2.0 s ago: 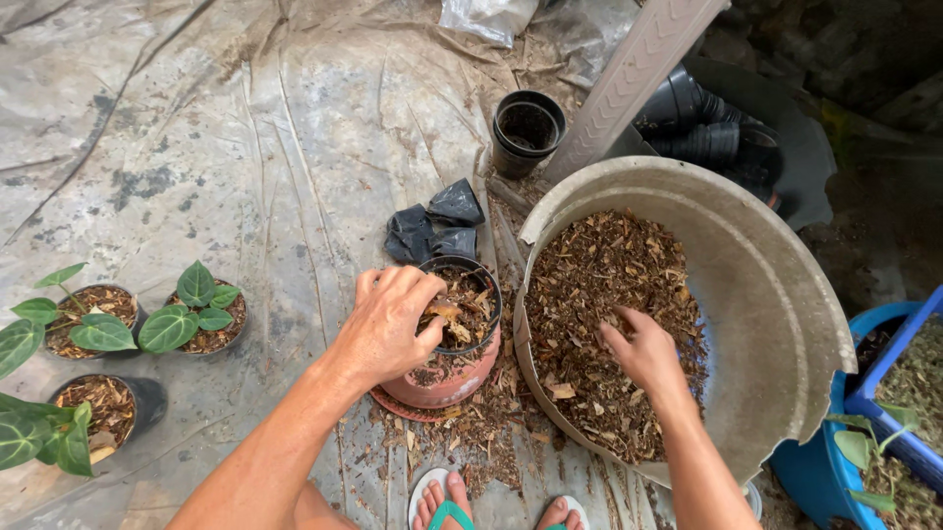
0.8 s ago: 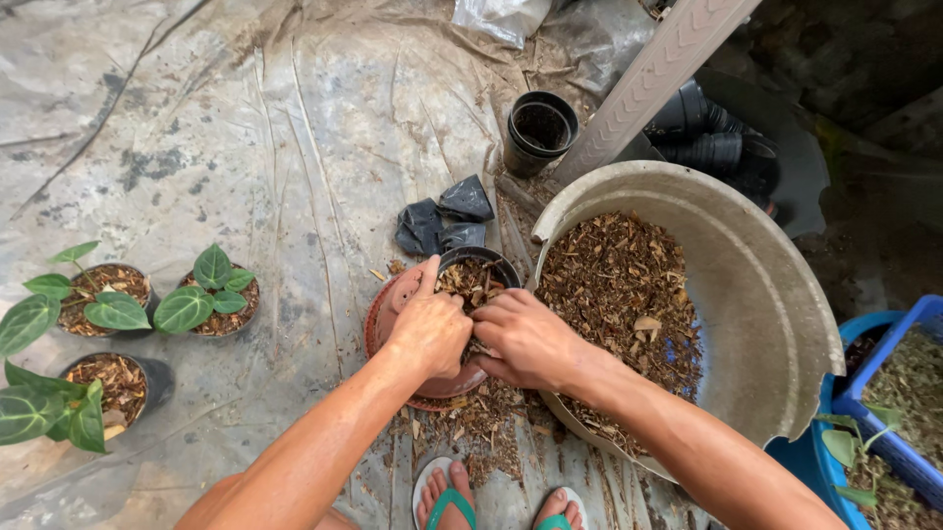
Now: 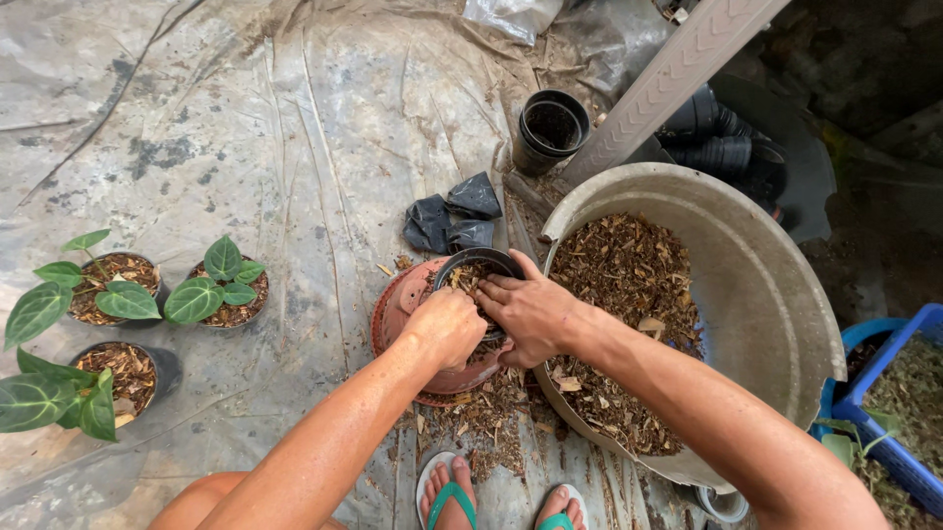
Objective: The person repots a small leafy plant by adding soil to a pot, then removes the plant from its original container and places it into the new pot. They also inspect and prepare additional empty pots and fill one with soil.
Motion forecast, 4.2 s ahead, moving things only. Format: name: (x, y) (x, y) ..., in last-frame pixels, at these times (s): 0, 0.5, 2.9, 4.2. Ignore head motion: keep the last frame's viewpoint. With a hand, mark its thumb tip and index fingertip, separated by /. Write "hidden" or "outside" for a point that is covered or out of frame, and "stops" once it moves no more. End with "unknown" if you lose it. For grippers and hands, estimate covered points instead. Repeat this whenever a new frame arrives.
small leafy plant with root ball: hidden hidden outside (597, 238)
black plastic pot with bark mix: (477, 293) (476, 294) (510, 278) (517, 294)
left hand: (470, 355)/(453, 341) (461, 348)/(451, 343) (525, 304)/(518, 295) (525, 219)/(575, 242)
right hand: (500, 363)/(482, 288) (515, 350)/(498, 314) outside (623, 259)/(617, 241)

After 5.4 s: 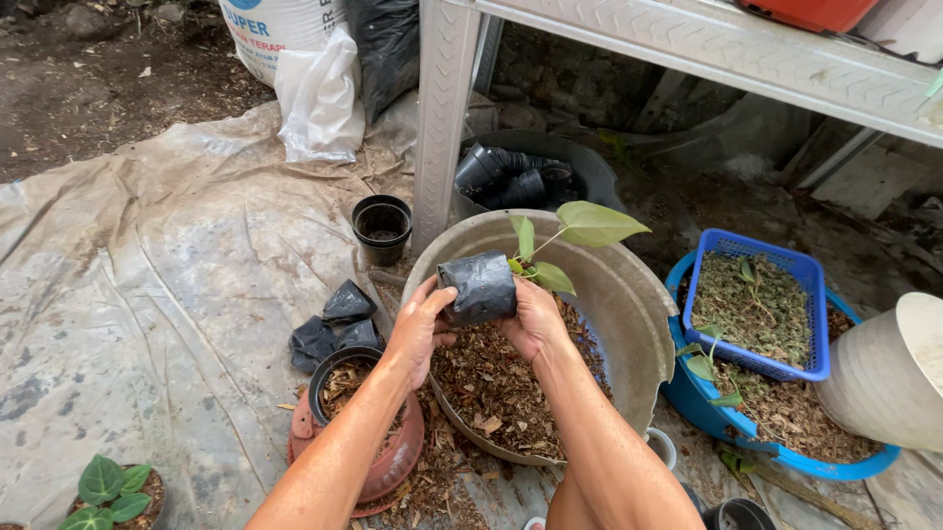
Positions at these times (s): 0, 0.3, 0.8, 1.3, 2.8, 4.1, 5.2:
small leafy plant with root ball: (533, 262) (538, 268) (558, 269) (560, 270) (563, 269) (626, 284) (615, 280)
black plastic nursery bag: (477, 289) (481, 285) (509, 273) (508, 273) (505, 278) (462, 260) (358, 257)
left hand: (449, 290)/(441, 278) (448, 283)/(447, 294) (471, 269)/(474, 283) (472, 268)/(471, 284) (465, 274)/(469, 275) (430, 259)/(431, 252) (345, 274)/(322, 275)
right hand: (503, 271)/(493, 269) (505, 273)/(496, 273) (534, 270)/(521, 268) (533, 271)/(524, 269) (538, 270)/(530, 271) (621, 277)/(614, 273) (619, 274)/(608, 268)

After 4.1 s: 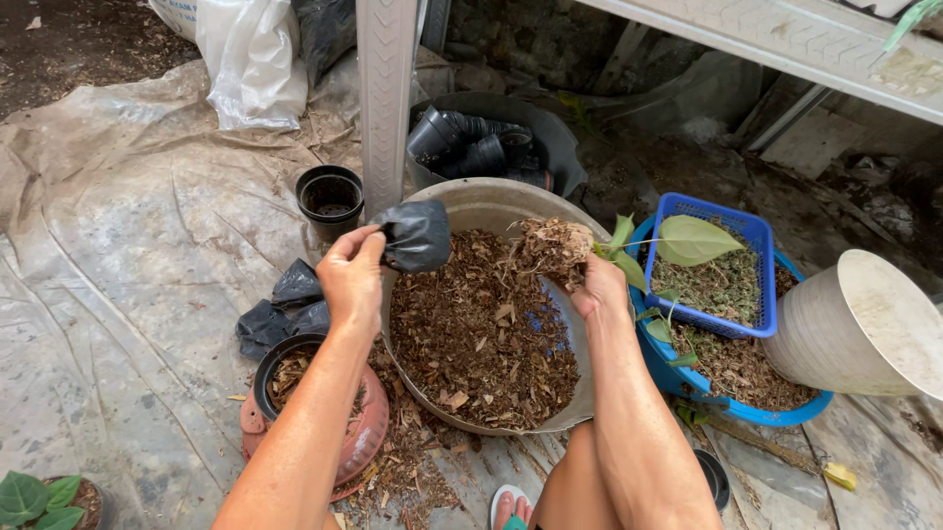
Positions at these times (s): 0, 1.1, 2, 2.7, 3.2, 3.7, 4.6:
small leafy plant with root ball: (586, 250) (575, 246) (516, 238) (527, 239) stops
black plastic nursery bag: (414, 236) (299, 237) (270, 318) stops
left hand: (379, 235)/(381, 228) (286, 256)/(260, 258) (472, 250)/(452, 222) (478, 258)/(471, 227) (489, 255)/(480, 232) (487, 257)/(479, 236) (495, 262)/(486, 237)
right hand: (581, 243)/(574, 240) (579, 240)/(568, 234) (522, 230)/(507, 226) (533, 234)/(518, 226) (532, 231)/(516, 223) (536, 229)/(521, 222) (539, 230)/(522, 223)

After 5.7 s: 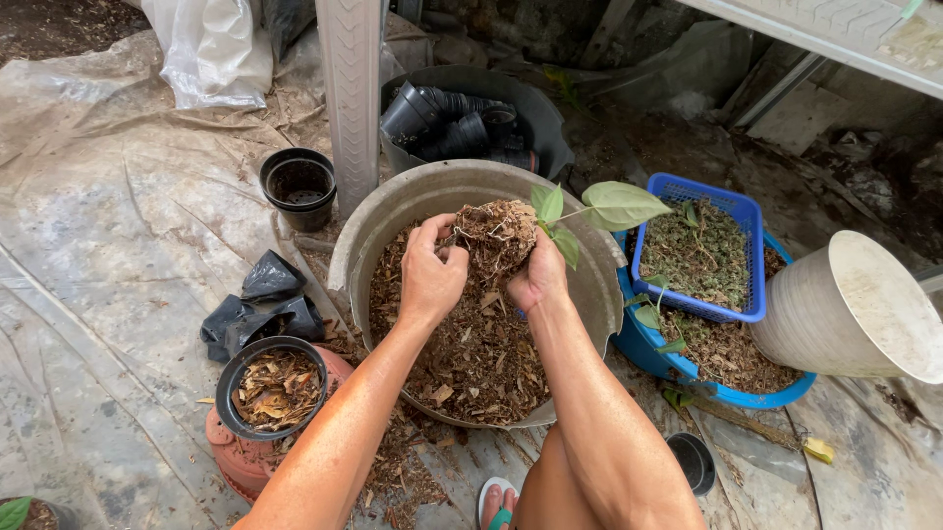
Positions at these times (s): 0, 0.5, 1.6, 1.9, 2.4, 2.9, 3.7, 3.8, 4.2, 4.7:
left hand: (458, 251)/(453, 220) (448, 257)/(430, 215) (477, 256)/(467, 219) (483, 258)/(451, 201) (468, 253)/(458, 230) (478, 264)/(470, 235) (490, 267)/(472, 221) (492, 265)/(471, 214) (489, 264)/(461, 209) (482, 260)/(454, 208)

